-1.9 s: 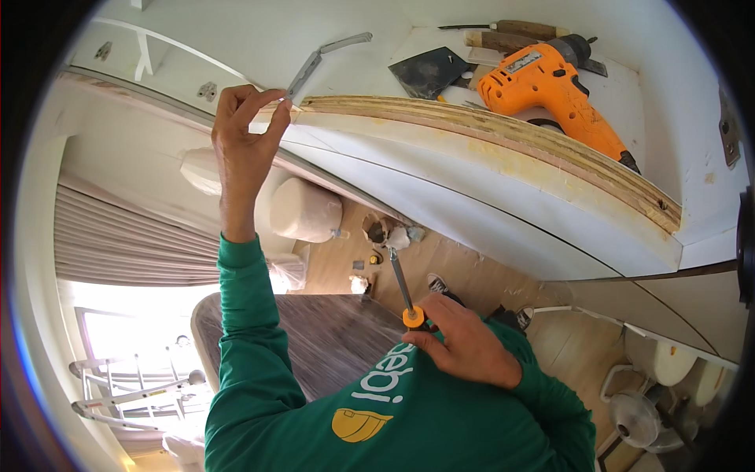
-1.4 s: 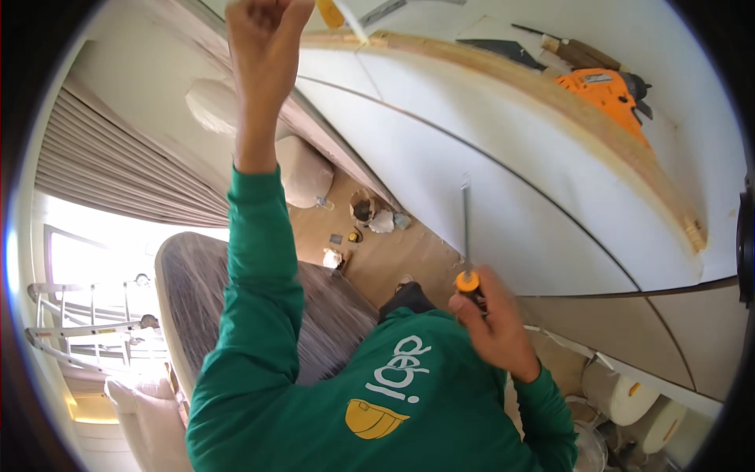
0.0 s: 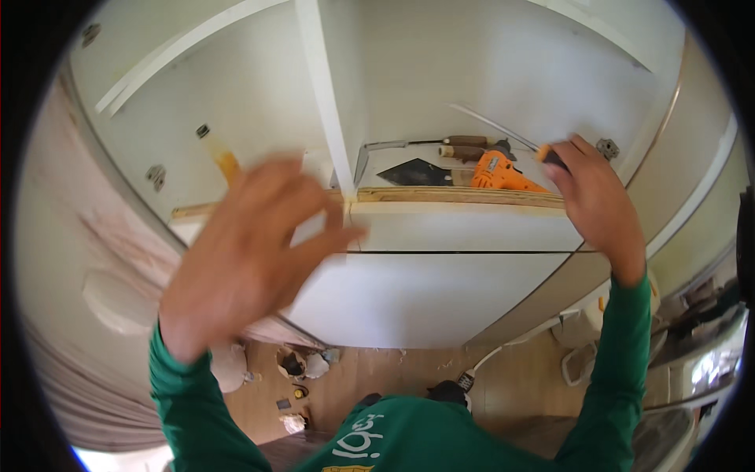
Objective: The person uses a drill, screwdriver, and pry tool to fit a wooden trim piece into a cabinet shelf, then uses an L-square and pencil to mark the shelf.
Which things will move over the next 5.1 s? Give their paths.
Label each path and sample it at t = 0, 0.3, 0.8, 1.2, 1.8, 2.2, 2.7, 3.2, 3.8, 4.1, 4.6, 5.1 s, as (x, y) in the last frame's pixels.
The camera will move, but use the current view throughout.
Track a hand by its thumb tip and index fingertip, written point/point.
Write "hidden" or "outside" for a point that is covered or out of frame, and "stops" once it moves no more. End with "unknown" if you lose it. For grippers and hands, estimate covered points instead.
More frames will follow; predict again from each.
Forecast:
orange and black screwdriver: (528, 144) (502, 139) (492, 139) (499, 139) (603, 172) hidden hidden hidden hidden hidden hidden hidden
left hand: (316, 251)/(346, 224) (329, 392)/(338, 363) (332, 365)/(334, 329) (404, 369)/(426, 359) (519, 385)/(533, 384) (616, 389)/(619, 393) (660, 364)/(661, 371) (692, 343)/(688, 350) (689, 425)/(683, 434) unknown
right hand: (556, 168)/(559, 156) (517, 146)/(521, 143) (518, 149)/(516, 149) (519, 143)/(519, 141) (711, 336)/(713, 324) unknown

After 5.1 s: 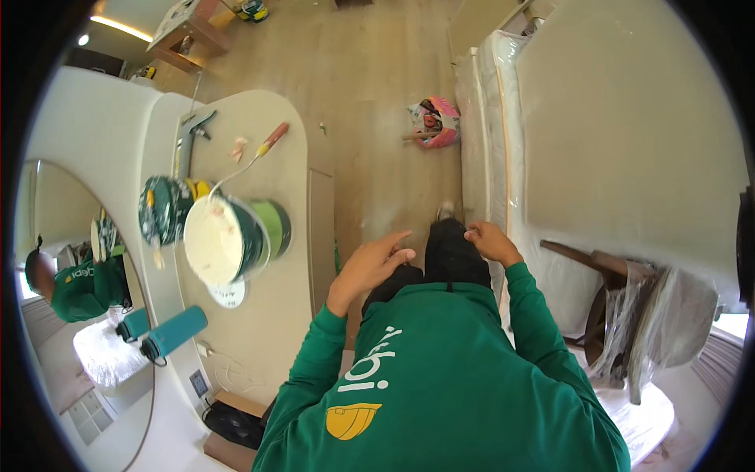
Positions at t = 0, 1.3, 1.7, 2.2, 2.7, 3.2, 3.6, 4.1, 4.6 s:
metal L-square: hidden hidden hidden (442, 140) (432, 151) (430, 171) (418, 278) (431, 442) outside
left hand: (411, 255)/(406, 235) (443, 178)/(441, 176) (445, 169)/(443, 168) (416, 136)/(399, 132) (422, 140)/(415, 138) (419, 170)/(422, 177) (412, 303)/(417, 295) (439, 454)/(443, 437) outside
right hand: (467, 233)/(471, 228) (438, 136)/(439, 138) (456, 144)/(459, 146) (453, 133)/(447, 134) (453, 144)/(451, 146) (419, 163)/(447, 161) (410, 246)/(427, 220) (390, 424)/(388, 418) outside

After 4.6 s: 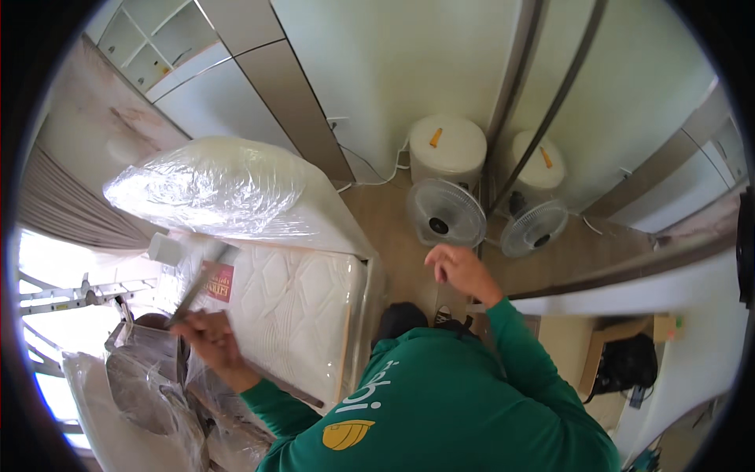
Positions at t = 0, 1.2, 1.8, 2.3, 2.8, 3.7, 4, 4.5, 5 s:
metal L-square: (195, 290) (135, 218) hidden hidden (108, 98) (117, 124) (126, 122) (130, 122) (125, 105)
short yellow pencil: hidden hidden hidden hidden hidden (207, 60) (207, 60) (197, 47) (187, 34)
left hand: (172, 331)/(200, 329) (144, 207)/(136, 225) unknown
right hand: (435, 256)/(429, 265) (278, 139)/(281, 146) (295, 114)/(296, 122) (269, 99)/(270, 104) (217, 77)/(217, 79) (183, 51)/(188, 47) (193, 45)/(196, 42) (212, 53)/(217, 50) (190, 36)/(192, 34)

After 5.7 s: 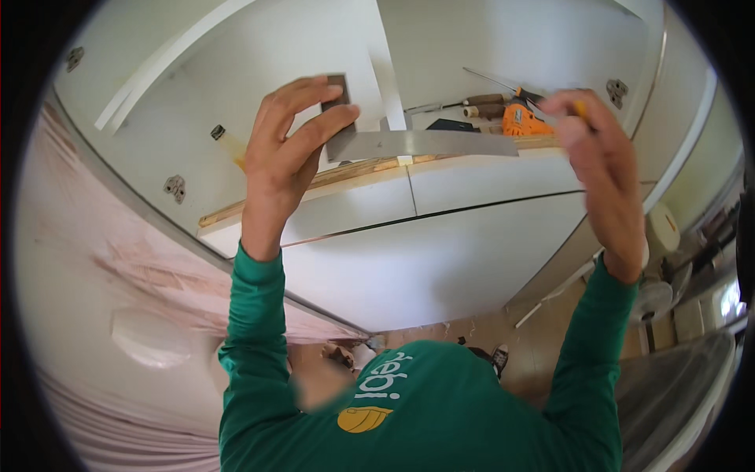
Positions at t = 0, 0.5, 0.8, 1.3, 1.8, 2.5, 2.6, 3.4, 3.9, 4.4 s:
metal L-square: (389, 144) (399, 123) (405, 140) (406, 146) (410, 134) (394, 129) stops
short yellow pencil: (579, 109) (495, 112) (477, 116) (473, 114) (548, 272) (461, 307) (462, 307) (445, 295) (446, 257) (433, 198)
left hand: (322, 123)/(352, 105) (346, 119)/(368, 97) (379, 128)/(370, 113) (382, 130)/(371, 128) (377, 121)/(367, 112) (376, 115)/(369, 100) (377, 115)/(369, 100) (381, 118)/(371, 104) (380, 119)/(368, 105) (384, 119)/(373, 101)
right hand: (566, 128)/(559, 120) (467, 129)/(482, 126) (464, 129)/(478, 123) (471, 126)/(484, 124) (521, 259)/(518, 268) (451, 301)/(444, 310) (452, 301)/(446, 311) (445, 305)/(439, 291) (453, 274)/(449, 254) (440, 211)/(442, 210)

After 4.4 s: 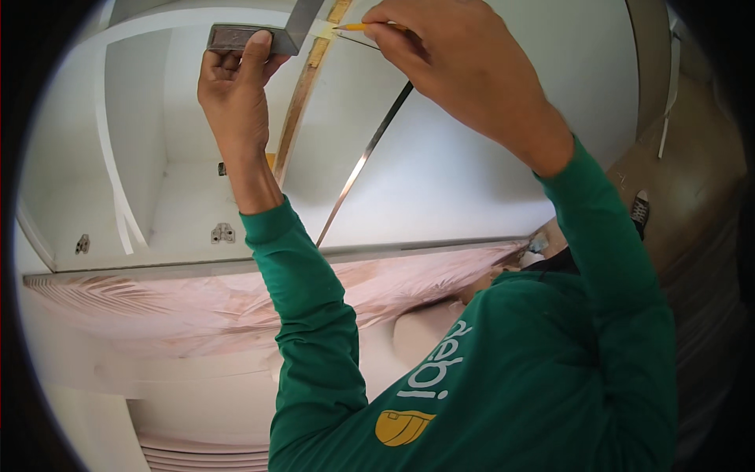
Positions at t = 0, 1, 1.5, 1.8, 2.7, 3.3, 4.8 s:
short yellow pencil: (354, 27) (329, 26) (339, 28) (338, 28) (340, 29) (336, 29) (322, 27)
right hand: (380, 30)/(397, 30) (349, 25)/(363, 26) (363, 27)/(376, 30) (365, 27)/(379, 30) (363, 30)/(377, 31) (358, 29)/(370, 29) (351, 23)/(365, 21)

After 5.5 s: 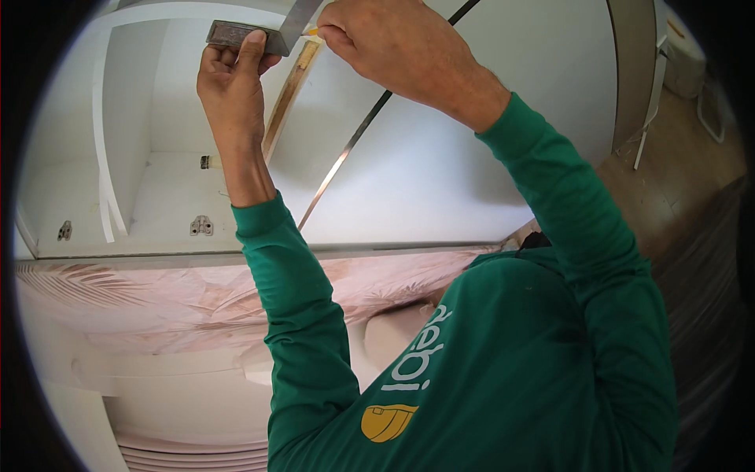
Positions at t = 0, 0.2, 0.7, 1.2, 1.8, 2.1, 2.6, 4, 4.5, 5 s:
metal L-square: (295, 24) (296, 23) (296, 23) (282, 26) (217, 235) (362, 254) (479, 233) (482, 203) (192, 147) (220, 149)
short yellow pencil: (313, 32) (315, 26) (314, 29) outside outside (572, 15) (574, 47) outside hidden hidden
left hand: (260, 31)/(249, 30) (261, 30)/(250, 31) (262, 30)/(250, 29) (240, 41)/(234, 39) (192, 282)/(185, 268) (293, 282)/(281, 264) (435, 221)/(425, 205) (421, 206)/(405, 188) (138, 265)/(125, 280) (190, 161)/(174, 170)
right hand: (335, 30)/(351, 26) (343, 24)/(357, 21) (340, 28)/(353, 26) outside outside (576, 29)/(562, 10) (570, 55)/(564, 46) outside unknown

